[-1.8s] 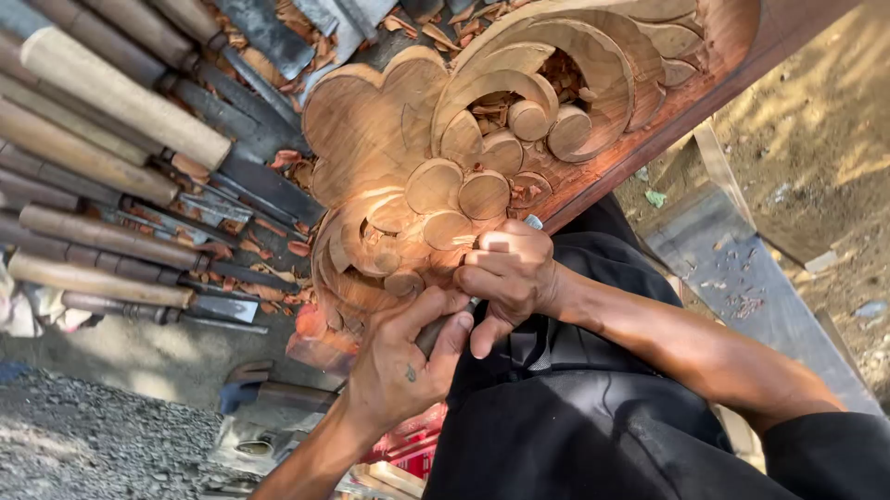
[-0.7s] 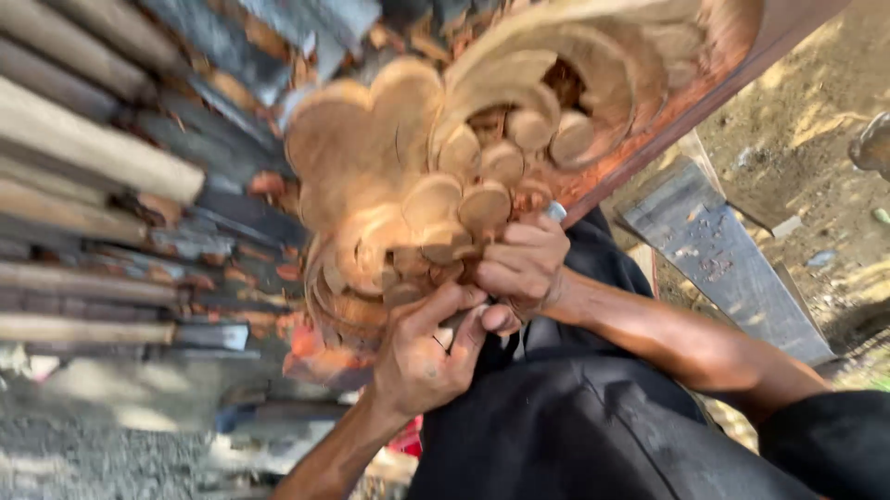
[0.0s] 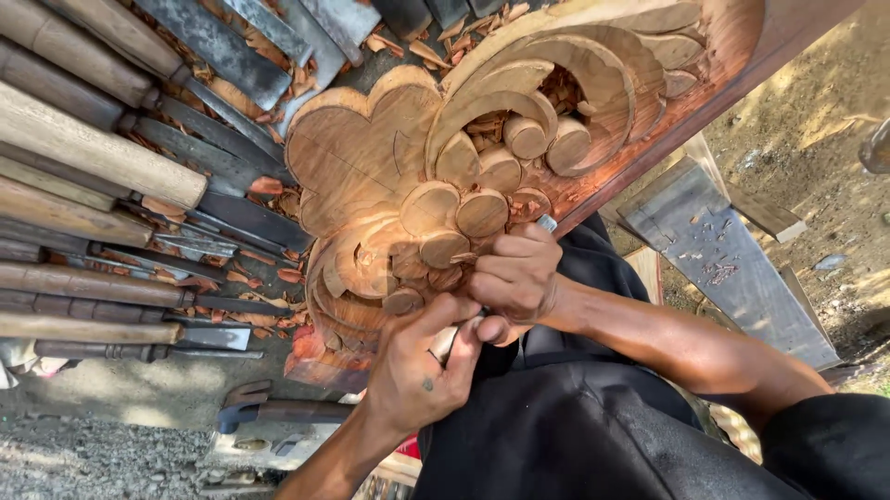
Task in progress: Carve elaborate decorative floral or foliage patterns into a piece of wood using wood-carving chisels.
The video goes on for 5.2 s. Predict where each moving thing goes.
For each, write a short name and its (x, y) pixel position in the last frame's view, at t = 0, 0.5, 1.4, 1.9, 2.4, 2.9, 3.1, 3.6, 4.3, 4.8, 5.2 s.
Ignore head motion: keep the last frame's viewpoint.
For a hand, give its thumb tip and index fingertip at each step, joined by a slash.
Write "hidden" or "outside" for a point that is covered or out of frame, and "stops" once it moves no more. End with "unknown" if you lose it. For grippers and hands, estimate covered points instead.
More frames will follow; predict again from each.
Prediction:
wood-handled carving chisel: (489, 292) (488, 287) (619, 266) (811, 94) hidden hidden hidden hidden hidden hidden hidden
left hand: (472, 322)/(471, 310) (455, 326)/(458, 311) (664, 283)/(609, 271) (881, 110)/(784, 113) unknown
right hand: (466, 335)/(488, 295) (492, 364)/(486, 303) outside outside unknown

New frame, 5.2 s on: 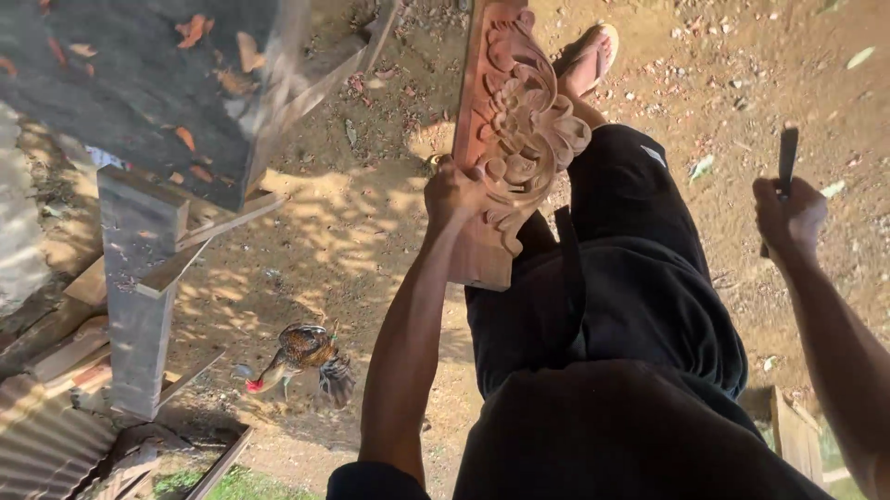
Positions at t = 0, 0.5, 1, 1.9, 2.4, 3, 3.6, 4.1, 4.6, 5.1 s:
wood-handled carving chisel: (784, 183) (548, 188) (140, 263) outside outside outside outside outside outside outside
small finished floral wood carving: (512, 132) (355, 309) (227, 323) outside outside outside hidden hidden hidden hidden
left hand: (485, 170)/(460, 159) (355, 325)/(362, 326) (260, 357)/(272, 344) outside outside outside outside outside outside outside
right hand: (760, 187)/(763, 195) (535, 202)/(546, 191) (128, 273)/(153, 265) outside outside outside outside (173, 271)/(208, 260) (208, 242)/(246, 231) (157, 203)/(169, 170)

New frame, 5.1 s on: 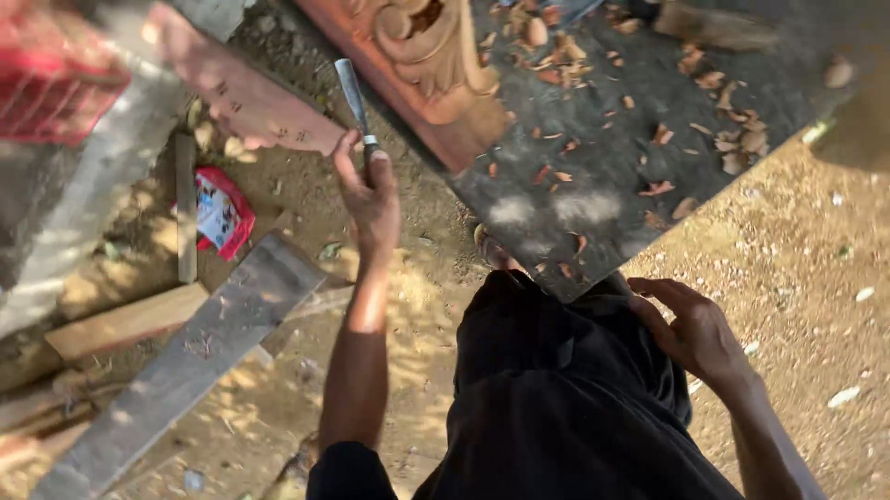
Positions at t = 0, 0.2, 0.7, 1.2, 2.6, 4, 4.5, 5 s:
wood-handled carving chisel: (367, 136) (376, 229) (478, 216) (493, 140) (494, 142) (508, 128) (499, 125) (500, 136)
left hand: (378, 156)/(360, 134) (394, 238)/(378, 225) (503, 228)/(491, 218) (511, 145)/(494, 138) (498, 149)/(506, 139) (543, 135)/(536, 139) (514, 127)/(522, 131) (513, 155)/(519, 152)
right hand: (633, 301)/(629, 278) (585, 288)/(575, 266) (530, 219)/(455, 206) (562, 132)/(484, 194) (525, 152)/(501, 155) (549, 135)/(502, 139) (543, 127)/(502, 132) (533, 148)/(496, 142)

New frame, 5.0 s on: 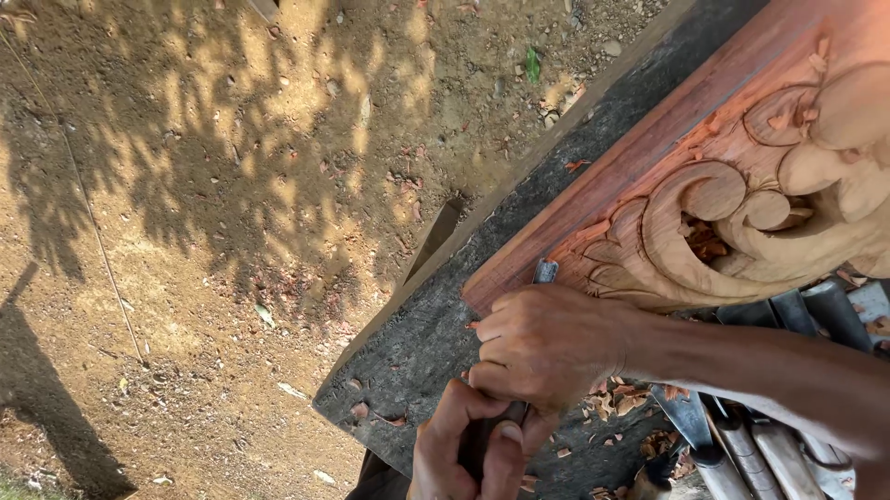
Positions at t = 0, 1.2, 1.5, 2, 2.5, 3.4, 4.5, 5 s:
wood-handled carving chisel: (520, 375) (532, 373) (535, 382) (534, 377) (515, 362) (510, 369) (498, 363) (474, 346)
left hand: (496, 417)/(501, 414) (518, 428)/(524, 411) (526, 435)/(530, 413) (524, 424)/(530, 407) (487, 401)/(495, 405) unknown
right hand: (508, 427)/(511, 375) (544, 476)/(518, 386) (543, 480)/(526, 390) (530, 452)/(526, 385) (507, 437)/(505, 365) (508, 446)/(499, 380) (493, 390)/(498, 360) (468, 417)/(475, 346)

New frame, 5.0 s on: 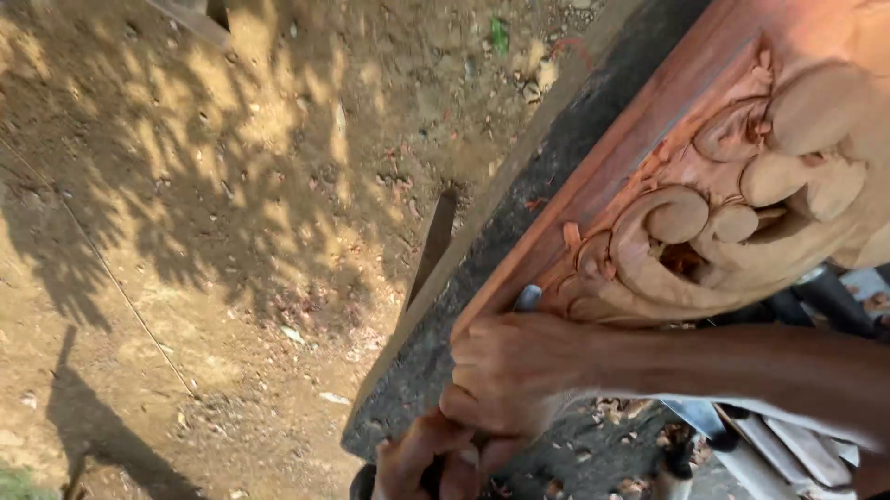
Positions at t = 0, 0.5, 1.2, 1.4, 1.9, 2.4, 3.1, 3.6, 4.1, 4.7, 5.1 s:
wood-handled carving chisel: (480, 389) (496, 401) (491, 385) (484, 396) (510, 401) (497, 389) (507, 384) (508, 403) (511, 380) (497, 396) (503, 398)
right hand: (485, 459)/(481, 390) (508, 489)/(500, 412) (480, 450)/(487, 391) (481, 467)/(500, 386) (501, 443)/(511, 379) (493, 468)/(450, 403) (498, 464)/(492, 399) (499, 461)/(519, 387) (503, 478)/(519, 394) (513, 483)/(494, 397) (504, 474)/(492, 401)

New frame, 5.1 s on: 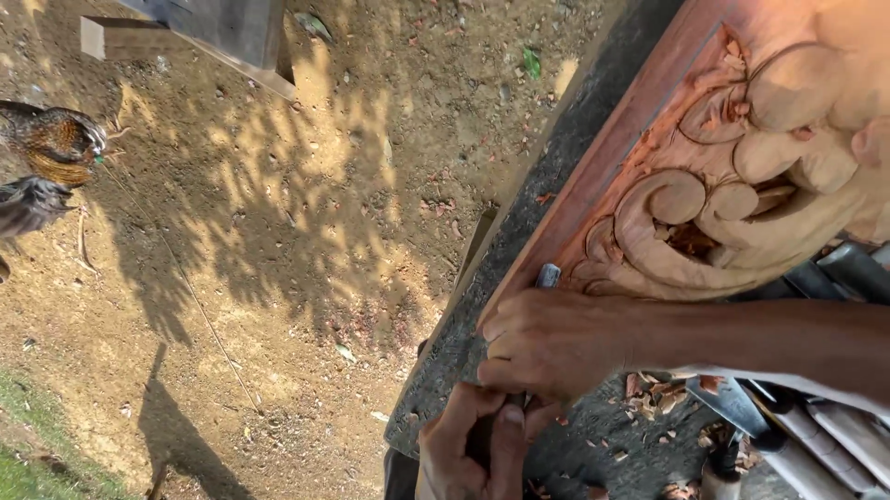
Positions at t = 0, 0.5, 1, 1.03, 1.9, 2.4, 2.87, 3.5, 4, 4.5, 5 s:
wood-handled carving chisel: (517, 368) (525, 349) (530, 339) (528, 349) (539, 344) (524, 362) (529, 350) (520, 346) (531, 340) stops
left hand: (506, 395)/(515, 398) (512, 386)/(507, 386) (508, 419)/(486, 424) (491, 424)/(467, 433) (535, 429)/(489, 439) (516, 392)/(506, 378) (523, 390)/(520, 401) (520, 391)/(507, 390) (530, 369)/(511, 376) (548, 400)/(517, 386) (513, 384)/(502, 372)
right hand: (523, 441)/(509, 373) (522, 409)/(518, 356) (525, 421)/(540, 350) (524, 428)/(543, 354) (522, 411)/(527, 339) (542, 441)/(516, 360) (548, 426)/(528, 358) (531, 422)/(514, 359) (542, 405)/(521, 349) (542, 403)/(551, 326) (541, 410)/(537, 342)

